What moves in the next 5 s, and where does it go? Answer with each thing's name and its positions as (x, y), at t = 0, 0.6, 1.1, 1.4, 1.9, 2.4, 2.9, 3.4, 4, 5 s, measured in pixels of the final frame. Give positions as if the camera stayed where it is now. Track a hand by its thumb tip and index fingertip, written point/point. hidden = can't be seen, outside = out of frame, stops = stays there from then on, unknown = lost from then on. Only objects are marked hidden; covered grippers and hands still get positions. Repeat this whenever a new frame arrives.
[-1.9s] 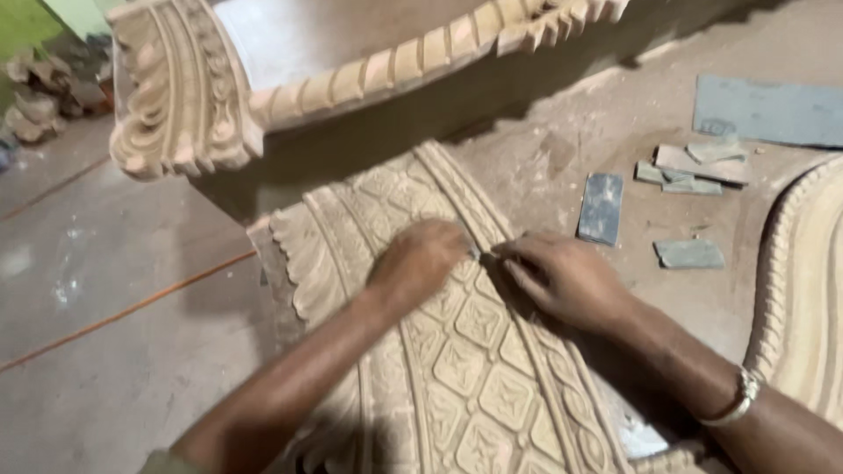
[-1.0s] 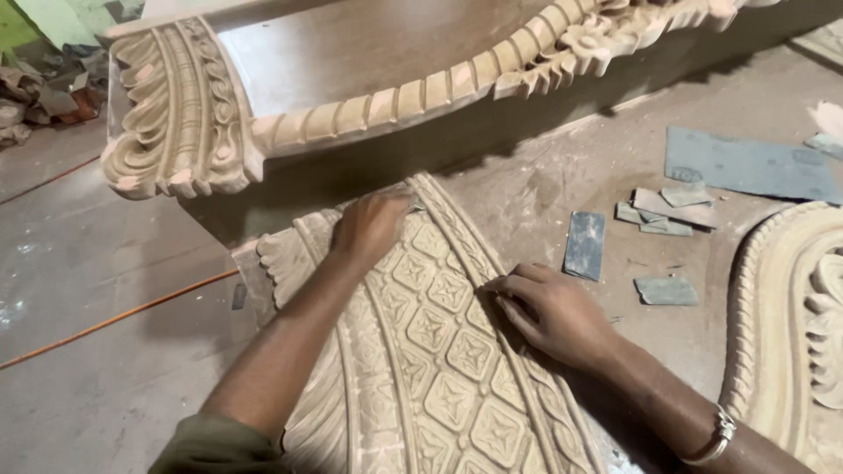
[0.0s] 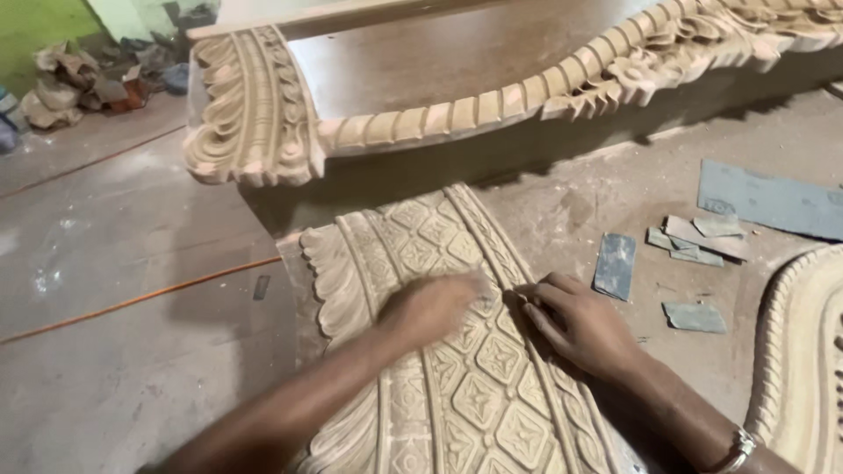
small folded grey sandpaper piece: (481, 290) hidden hidden hidden (430, 448) outside outside outside hidden hidden
left hand: (442, 301)/(470, 295) (400, 326)/(388, 277) (365, 328)/(376, 289) (367, 327)/(373, 289) (395, 318)/(378, 272) (404, 321)/(388, 273) (401, 317)/(387, 270) (400, 317)/(385, 273) (399, 314)/(384, 272) outside/(447, 455)
right hand: (530, 311)/(521, 289) (432, 281)/(410, 252) (370, 264)/(383, 229) (437, 426)/(427, 362) outside/(438, 447) outside outside outside outside outside

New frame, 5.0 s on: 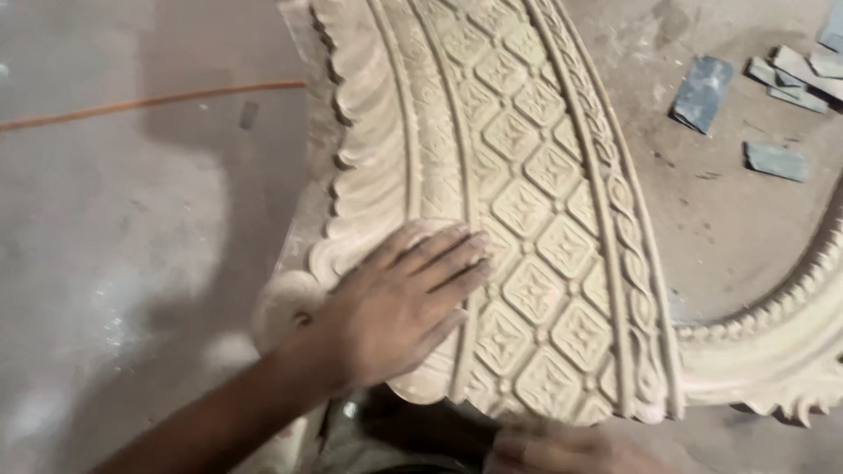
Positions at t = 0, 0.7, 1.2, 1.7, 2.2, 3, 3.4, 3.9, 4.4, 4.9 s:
small folded grey sandpaper piece: hidden (542, 422) (560, 391) outside (569, 374) (718, 451) (691, 411) (637, 363) (656, 390) (625, 380)
left hand: (465, 320)/(488, 263) (482, 339)/(499, 279) (490, 342)/(507, 280) (496, 364)/(503, 287) (502, 363)/(509, 288) (557, 460)/(580, 415) (591, 445)/(569, 373) (637, 398)/(611, 341) (609, 391)/(617, 367) (607, 409)/(594, 346)
right hand: (527, 453)/(483, 438) (569, 473)/(561, 444) (564, 461)/(557, 424) (593, 456)/(588, 426) (592, 446)/(587, 417) (720, 450)/(765, 437) (675, 408)/(688, 385) (647, 394)/(645, 336) (663, 380)/(679, 364) (632, 394)/(672, 372)

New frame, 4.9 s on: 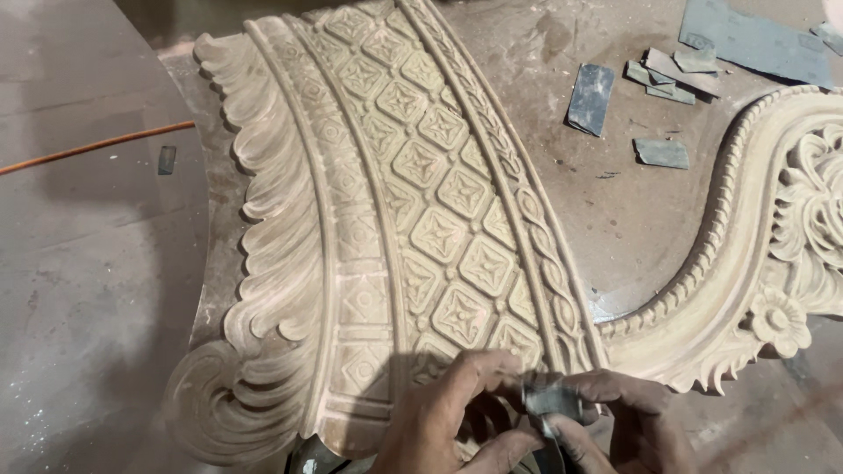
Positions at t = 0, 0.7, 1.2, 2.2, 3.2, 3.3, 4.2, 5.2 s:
small folded grey sandpaper piece: (552, 402) (522, 348) (459, 281) (486, 300) hidden hidden hidden hidden
left hand: (536, 440)/(519, 373) (442, 377)/(442, 319) (443, 389)/(419, 297) (445, 379)/(429, 301) (441, 378)/(426, 300) (441, 379)/(426, 301) (440, 375)/(430, 309) (426, 373)/(403, 301)
right hand: (563, 411)/(595, 385) (522, 360)/(520, 321) (486, 309)/(471, 276) (506, 323)/(491, 291) (489, 345)/(472, 293) (490, 345)/(478, 291) (499, 330)/(490, 299) (456, 317)/(437, 272)

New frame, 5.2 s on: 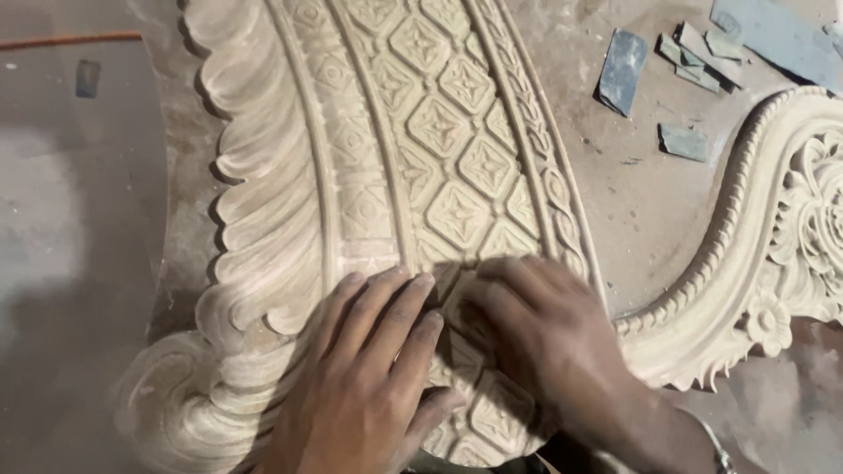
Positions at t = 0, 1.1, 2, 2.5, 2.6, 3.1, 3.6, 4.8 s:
left hand: (453, 406)/(429, 317) (467, 412)/(456, 331) (476, 444)/(434, 295) (477, 464)/(435, 298) (477, 469)/(437, 302) (481, 471)/(435, 302) outside/(423, 304) outside/(416, 298)
right hand: (483, 335)/(469, 282) (496, 330)/(495, 302) (487, 390)/(481, 341) (493, 410)/(489, 371) (488, 431)/(481, 375) (494, 435)/(489, 379) (481, 435)/(465, 374) (457, 400)/(450, 350)

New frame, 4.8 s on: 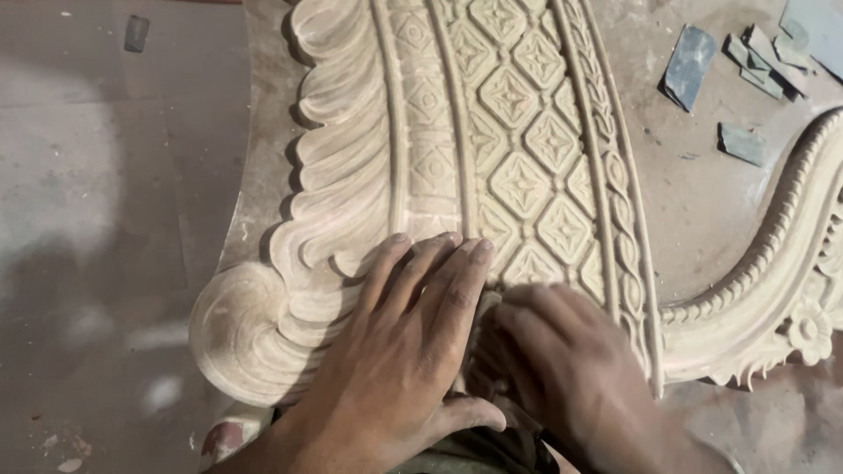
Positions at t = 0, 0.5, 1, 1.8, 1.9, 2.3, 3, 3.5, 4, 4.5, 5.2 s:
small folded grey sandpaper piece: hidden hidden hidden (530, 403) (498, 402) hidden hidden hidden hidden (508, 426) (523, 442)
left hand: (508, 432)/(478, 246) (513, 431)/(478, 243) (510, 425)/(483, 264) (482, 457)/(475, 309) (475, 449)/(463, 301) (438, 371)/(446, 298) (448, 391)/(450, 289) (444, 386)/(459, 292) (456, 393)/(457, 300) (479, 388)/(489, 334) (494, 439)/(494, 328)
right hand: (494, 363)/(494, 311) (498, 365)/(498, 310) (558, 387)/(561, 351) (539, 417)/(551, 370) (518, 423)/(521, 390) (482, 416)/(477, 379) (480, 420)/(476, 393) (489, 442)/(464, 408) (496, 430)/(467, 406) (523, 442)/(532, 425) (526, 458)/(538, 450)

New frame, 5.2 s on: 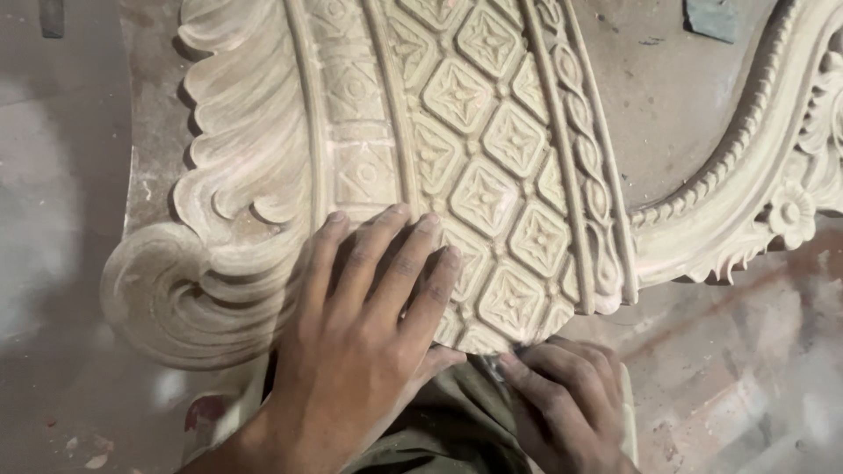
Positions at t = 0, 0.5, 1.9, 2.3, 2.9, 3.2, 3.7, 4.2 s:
small folded grey sandpaper piece: (498, 362) (522, 366) hidden hidden hidden hidden hidden hidden
left hand: (465, 361)/(454, 252) (464, 366)/(453, 259) (473, 353)/(476, 267) (461, 355)/(470, 268) (493, 352)/(496, 329) (484, 343)/(483, 325) (487, 342)/(480, 316) (504, 374)/(483, 315)
right hand: (503, 377)/(511, 368) (520, 359)/(536, 355) (509, 330)/(511, 306) (514, 346)/(514, 307) (543, 331)/(542, 300) (535, 342)/(530, 304) (531, 347)/(521, 304) (528, 314)/(529, 289)

